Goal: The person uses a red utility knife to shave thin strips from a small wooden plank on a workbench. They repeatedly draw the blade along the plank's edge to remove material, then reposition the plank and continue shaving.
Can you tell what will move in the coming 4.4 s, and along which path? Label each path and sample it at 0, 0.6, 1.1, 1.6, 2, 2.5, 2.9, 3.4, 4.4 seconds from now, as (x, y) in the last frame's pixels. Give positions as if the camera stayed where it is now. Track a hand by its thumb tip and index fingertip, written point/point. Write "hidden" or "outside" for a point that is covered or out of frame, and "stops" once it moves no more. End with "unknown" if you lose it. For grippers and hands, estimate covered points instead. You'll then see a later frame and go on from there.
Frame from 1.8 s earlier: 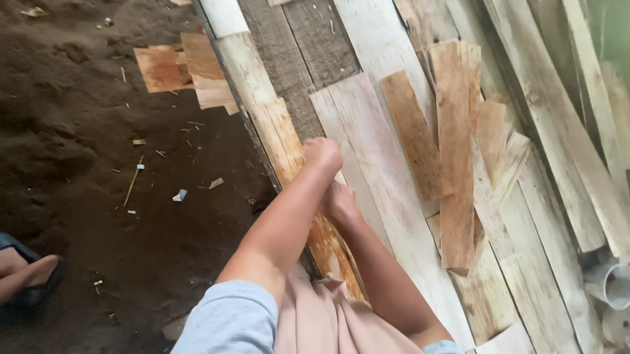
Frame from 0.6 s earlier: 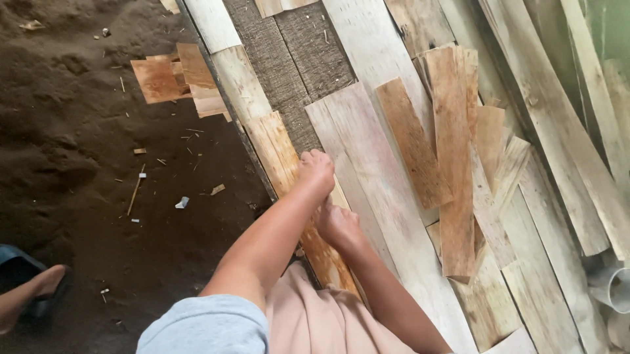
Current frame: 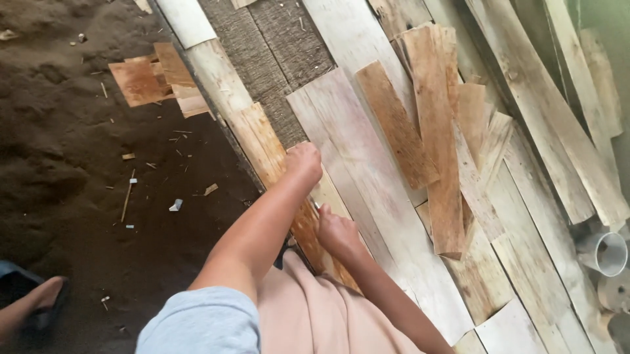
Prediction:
red utility knife: (317, 206) (314, 192) (315, 198) (317, 204) (322, 213) (327, 223) (328, 226) (337, 241) (340, 233)
left hand: (312, 159)/(306, 157) (312, 155)/(304, 155) (311, 159)/(307, 154) (311, 162)/(306, 154) (318, 179)/(313, 168) (323, 194)/(311, 165) (329, 215)/(319, 182) (327, 211)/(317, 178) (318, 193)/(313, 179)
right hand: (317, 221)/(325, 217) (313, 207)/(319, 201) (309, 202)/(315, 193) (314, 219)/(324, 214) (315, 221)/(327, 208) (326, 240)/(334, 235) (328, 241)/(336, 237) (337, 259)/(343, 253) (331, 242)/(338, 230)

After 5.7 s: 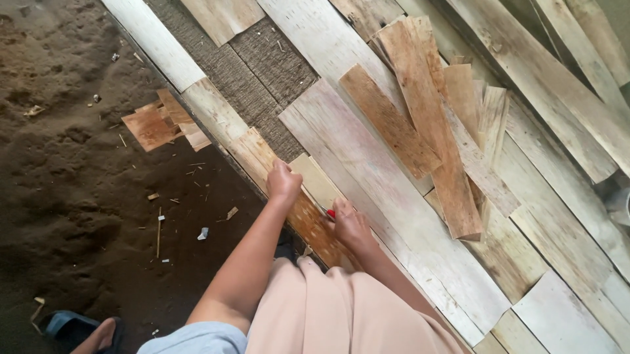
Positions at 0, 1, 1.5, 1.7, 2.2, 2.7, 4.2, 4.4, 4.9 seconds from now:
red utility knife: (331, 213) (337, 208) (331, 206) (331, 209) (332, 218) hidden hidden (343, 228) (357, 246)
small cream wooden plank: (321, 187) (328, 187) (339, 195) (338, 193) (337, 198) (344, 203) (347, 203) (347, 204) (341, 205)
left hand: (297, 179)/(290, 173) (321, 195)/(316, 181) (329, 178)/(327, 178) (326, 178)/(323, 175) (325, 183)/(321, 176) (331, 190)/(327, 183) (333, 185)/(331, 181) stops
right hand: (319, 224)/(334, 214) (333, 218)/(338, 216) (334, 220)/(330, 208) (332, 218)/(331, 213) (341, 231)/(340, 230) (343, 235)/(341, 221) (341, 233)/(343, 226) (349, 242)/(352, 239) (359, 257)/(366, 258)

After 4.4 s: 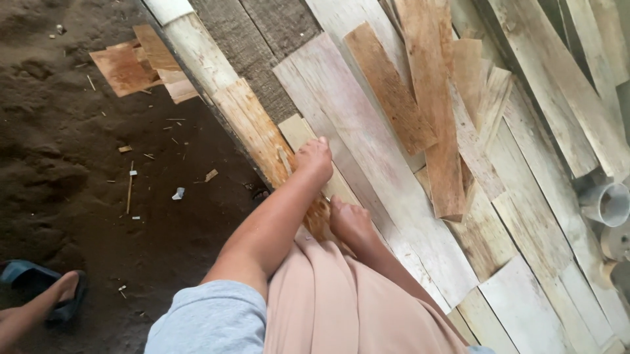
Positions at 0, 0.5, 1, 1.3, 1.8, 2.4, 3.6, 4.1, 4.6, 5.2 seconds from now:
red utility knife: (328, 200) (340, 219) (334, 212) (315, 193) (309, 188) (303, 211) (341, 195) (330, 188) (388, 191) (393, 185)
small cream wooden plank: (334, 176) (328, 176) (322, 170) (320, 168) (321, 168) (320, 172) (379, 158) (379, 158) (377, 150) (377, 150)
left hand: (321, 154)/(319, 150) (322, 154)/(317, 149) (320, 162)/(317, 153) (317, 154)/(317, 154) (311, 152)/(314, 156) (309, 153)/(314, 151) (308, 162)/(307, 155) (308, 158)/(308, 156) (306, 156)/(306, 152) (316, 168)/(311, 162)
right hand: (332, 214)/(335, 212) (341, 230)/(347, 232) (330, 218)/(334, 206) (310, 196)/(315, 187) (303, 192)/(307, 182) (297, 215)/(302, 207) (336, 195)/(343, 194) (320, 194)/(326, 191) (372, 197)/(384, 191) (378, 198)/(397, 185)

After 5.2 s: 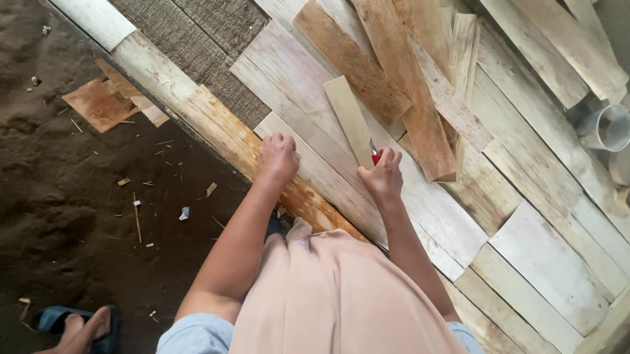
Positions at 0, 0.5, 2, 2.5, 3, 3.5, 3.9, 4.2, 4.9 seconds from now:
red utility knife: (376, 156) (382, 189) (414, 257) (375, 187) (368, 267) (350, 269) (341, 266) (342, 266) (358, 256)
small cream wooden plank: (351, 125) (347, 157) (353, 161) (349, 157) (396, 223) (389, 229) (381, 224) (382, 223) (396, 215)
left hand: (297, 157)/(291, 152) (308, 162)/(308, 155) (373, 232)/(387, 220) (342, 197)/(350, 194) (381, 217)/(381, 207) (378, 227)/(389, 220) (372, 225)/(380, 216) (373, 230)/(386, 215) (371, 231)/(390, 209)
right hand: (364, 173)/(380, 156) (370, 197)/(382, 186) (403, 255)/(412, 251) (365, 195)/(380, 191) (356, 257)/(373, 262) (338, 262)/(363, 261) (331, 259)/(355, 258) (331, 258)/(354, 260) (348, 249)/(370, 250)

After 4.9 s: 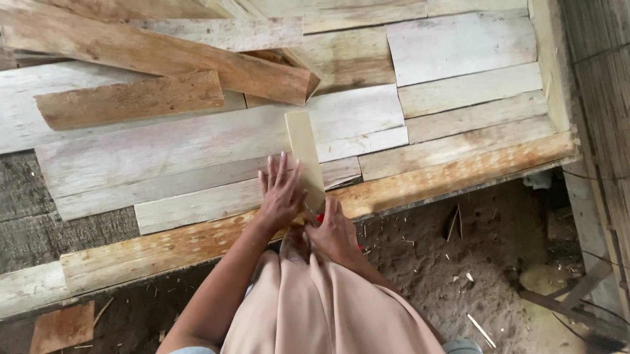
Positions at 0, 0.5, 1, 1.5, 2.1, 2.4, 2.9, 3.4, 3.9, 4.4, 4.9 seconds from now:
red utility knife: (320, 218) (317, 215) (318, 213) (344, 208) (319, 210) (321, 210) (325, 210) (331, 179) (328, 174) (343, 183) (334, 215)
left hand: (308, 191)/(301, 161) (302, 205)/(306, 171) (305, 203)/(296, 163) (310, 203)/(303, 165) (300, 202)/(304, 166) (301, 203)/(304, 167) (306, 206)/(304, 166) (313, 207)/(303, 166) (310, 206)/(303, 166) (310, 207)/(304, 164) (313, 200)/(308, 165)
right hand: (307, 223)/(324, 203) (309, 222)/(323, 190) (305, 221)/(321, 190) (330, 216)/(338, 204) (309, 221)/(323, 203) (308, 221)/(324, 204) (313, 222)/(326, 203) (323, 188)/(323, 170) (322, 183)/(316, 164) (337, 183)/(338, 179) (317, 183)/(322, 182)

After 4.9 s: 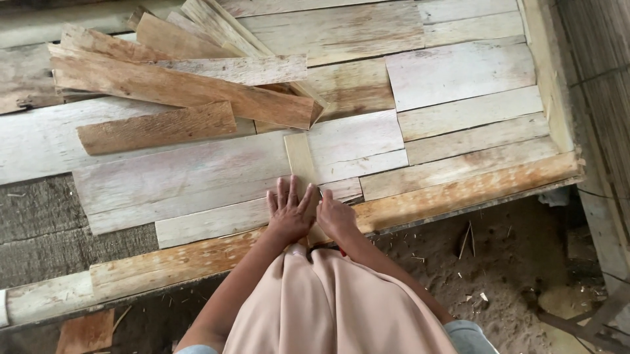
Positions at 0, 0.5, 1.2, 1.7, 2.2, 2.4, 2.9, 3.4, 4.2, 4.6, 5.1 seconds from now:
red utility knife: (335, 234) (332, 232) (327, 220) (333, 235) (322, 201) (326, 214) (325, 212) (345, 214) (362, 186) (331, 198) (298, 201)
small cream wooden plank: (304, 180) (305, 179) (304, 182) (305, 178) (304, 177) (306, 181) (306, 184) (320, 165) (337, 138) (296, 170) (268, 174)
long whitish veneer strip: (256, 213) (256, 213) (256, 213) (256, 213) (256, 213) (256, 213) (256, 213) (256, 213) (228, 198) (217, 195) (217, 193)
left hand: (315, 219)/(312, 186) (312, 218)/(313, 186) (315, 222)/(312, 187) (316, 218)/(313, 186) (315, 220)/(313, 185) (316, 221)/(313, 185) (306, 219)/(298, 188) (296, 216)/(294, 194) (267, 178)/(265, 170) (253, 177)/(252, 161) (264, 181)/(256, 163)
right hand: (319, 204)/(324, 202) (321, 207)/(325, 203) (328, 226)/(331, 225) (319, 203)/(324, 202) (318, 215)/(326, 210) (326, 222)/(330, 220) (308, 230)/(329, 217) (330, 221)/(338, 217) (348, 188)/(356, 177) (317, 206)/(323, 191) (285, 218)/(297, 191)

